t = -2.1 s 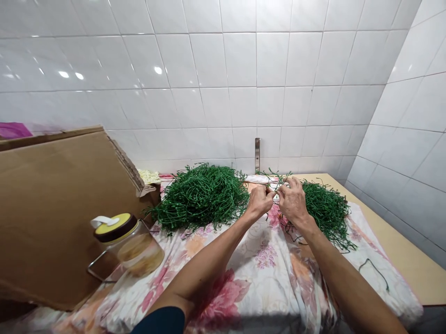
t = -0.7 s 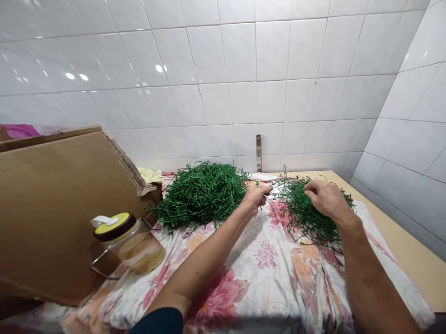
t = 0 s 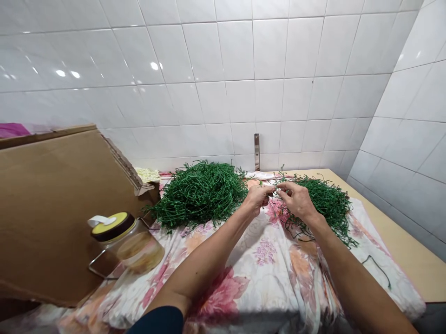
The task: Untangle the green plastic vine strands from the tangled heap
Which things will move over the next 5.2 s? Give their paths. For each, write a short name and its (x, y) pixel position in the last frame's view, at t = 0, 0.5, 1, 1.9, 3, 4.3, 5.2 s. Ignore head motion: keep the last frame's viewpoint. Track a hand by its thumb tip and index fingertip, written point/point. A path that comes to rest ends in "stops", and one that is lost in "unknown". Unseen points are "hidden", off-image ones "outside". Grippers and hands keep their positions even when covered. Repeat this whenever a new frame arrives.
green plastic vine strand: (276, 186) (274, 187) (274, 191) (271, 181) (276, 186) (275, 190) (270, 177)
right hand: (279, 192)/(275, 189) (276, 192)/(277, 196) (277, 197)/(282, 204) (306, 190)/(305, 191) (279, 193)/(278, 191) (278, 197)/(279, 201) (290, 184)/(291, 186)

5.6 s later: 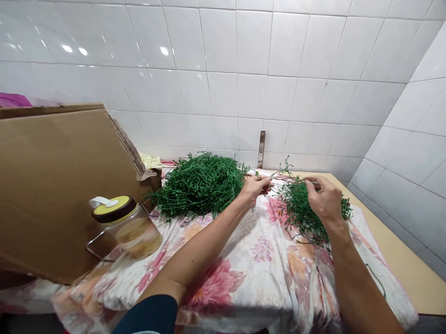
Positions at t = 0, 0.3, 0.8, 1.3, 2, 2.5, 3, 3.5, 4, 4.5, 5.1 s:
green plastic vine strand: (276, 174) (278, 180) (279, 182) (279, 182) (276, 178) (277, 180) (278, 182) (274, 180) (275, 176) (287, 188) (291, 185)
left hand: (274, 177)/(270, 181) (281, 181)/(274, 185) (282, 183)/(275, 187) (280, 183)/(276, 186) (274, 178)/(269, 182) (277, 179)/(272, 182) (283, 182)/(276, 185) (275, 180)/(270, 183) (275, 178)/(270, 181) (289, 191)/(282, 191) (292, 187)/(289, 187)
right hand: (306, 183)/(302, 182) (278, 193)/(280, 192) (281, 195)/(278, 197) (280, 194)/(277, 194) (278, 197)/(278, 202) (283, 187)/(283, 192) (276, 190)/(276, 199) (264, 205)/(275, 213) (312, 187)/(312, 185) (308, 179)/(310, 178) (295, 181)/(297, 183)

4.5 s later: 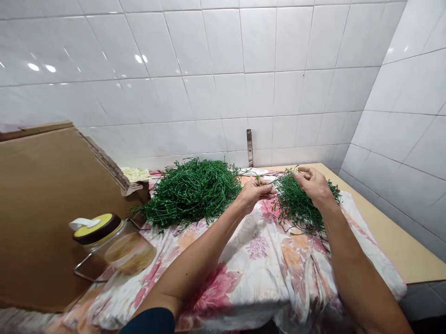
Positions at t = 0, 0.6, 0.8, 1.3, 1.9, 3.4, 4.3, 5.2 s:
left hand: (275, 186)/(269, 187) (276, 182)/(275, 182) (278, 184)/(275, 187) (273, 177)/(272, 186) (278, 187)/(277, 184) (275, 178)/(275, 179) (272, 183)/(272, 185) (271, 178)/(268, 180)
right hand: (293, 171)/(296, 170) (279, 176)/(283, 177) (283, 173)/(285, 175) (276, 182)/(279, 175) (285, 178)/(289, 169) (292, 174)/(294, 168) (278, 185)/(277, 188) (272, 184)/(272, 182)

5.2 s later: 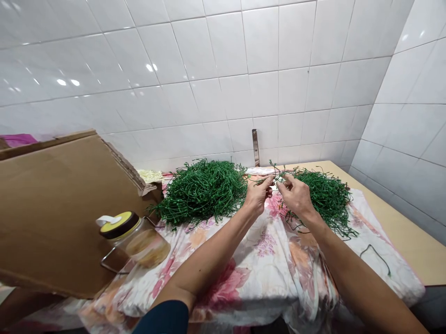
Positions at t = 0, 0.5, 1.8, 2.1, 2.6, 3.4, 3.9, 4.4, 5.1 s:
green plastic vine strand: (275, 176) (278, 177) (284, 177) (280, 177) (278, 177) (276, 173) (281, 181) (282, 186) (284, 185)
left hand: (277, 176)/(274, 178) (279, 178)/(277, 178) (289, 182)/(285, 187) (281, 184)/(280, 181) (279, 177)/(274, 180) (273, 177)/(273, 179) (280, 182)/(281, 184) (280, 188)/(281, 188) (281, 187)/(280, 191)
right hand: (278, 183)/(278, 180) (280, 182)/(284, 184) (284, 178)/(286, 180) (281, 181)/(282, 182) (279, 179)/(282, 181) (292, 173)/(293, 175) (284, 184)/(278, 179) (286, 187)/(283, 187) (289, 182)/(291, 188)

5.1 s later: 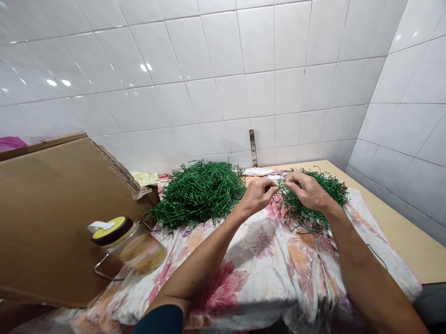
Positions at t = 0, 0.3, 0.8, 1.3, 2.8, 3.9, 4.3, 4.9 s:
left hand: (278, 188)/(278, 192) (276, 187)/(276, 192) (274, 187)/(274, 192) (276, 187)/(276, 191) (278, 194)/(282, 191) (273, 196)/(275, 196) (278, 188)/(276, 192) (277, 195)/(277, 197)
right hand: (287, 183)/(289, 189) (287, 182)/(287, 187) (280, 187)/(280, 189) (279, 186)/(282, 190) (284, 191)/(287, 198) (288, 182)/(294, 189) (298, 177)/(299, 178) (278, 193)/(275, 190)

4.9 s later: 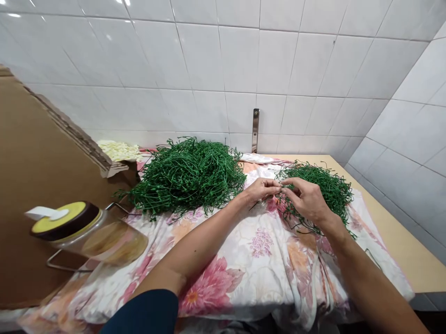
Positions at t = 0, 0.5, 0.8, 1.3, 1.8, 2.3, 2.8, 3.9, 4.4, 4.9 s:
green plastic vine strand: (282, 188) (283, 190) (285, 189) (286, 188) (286, 185) (289, 188) (290, 184) (280, 179) (286, 181) (289, 185)
left hand: (283, 191)/(281, 192) (288, 194)/(282, 195) (290, 193)/(284, 194) (291, 192)/(283, 195) (292, 188)/(284, 192) (296, 190)/(285, 195) (289, 187)/(286, 190) (282, 181)/(280, 181) (288, 184)/(283, 186) (292, 186)/(285, 188)
right hand: (285, 189)/(281, 186) (286, 192)/(281, 186) (286, 192)/(284, 186) (286, 191)/(283, 190) (289, 188)/(285, 181) (291, 193)/(291, 194) (292, 188)/(291, 190) (318, 171)/(317, 171) (313, 175)/(308, 172) (290, 189)/(290, 191)

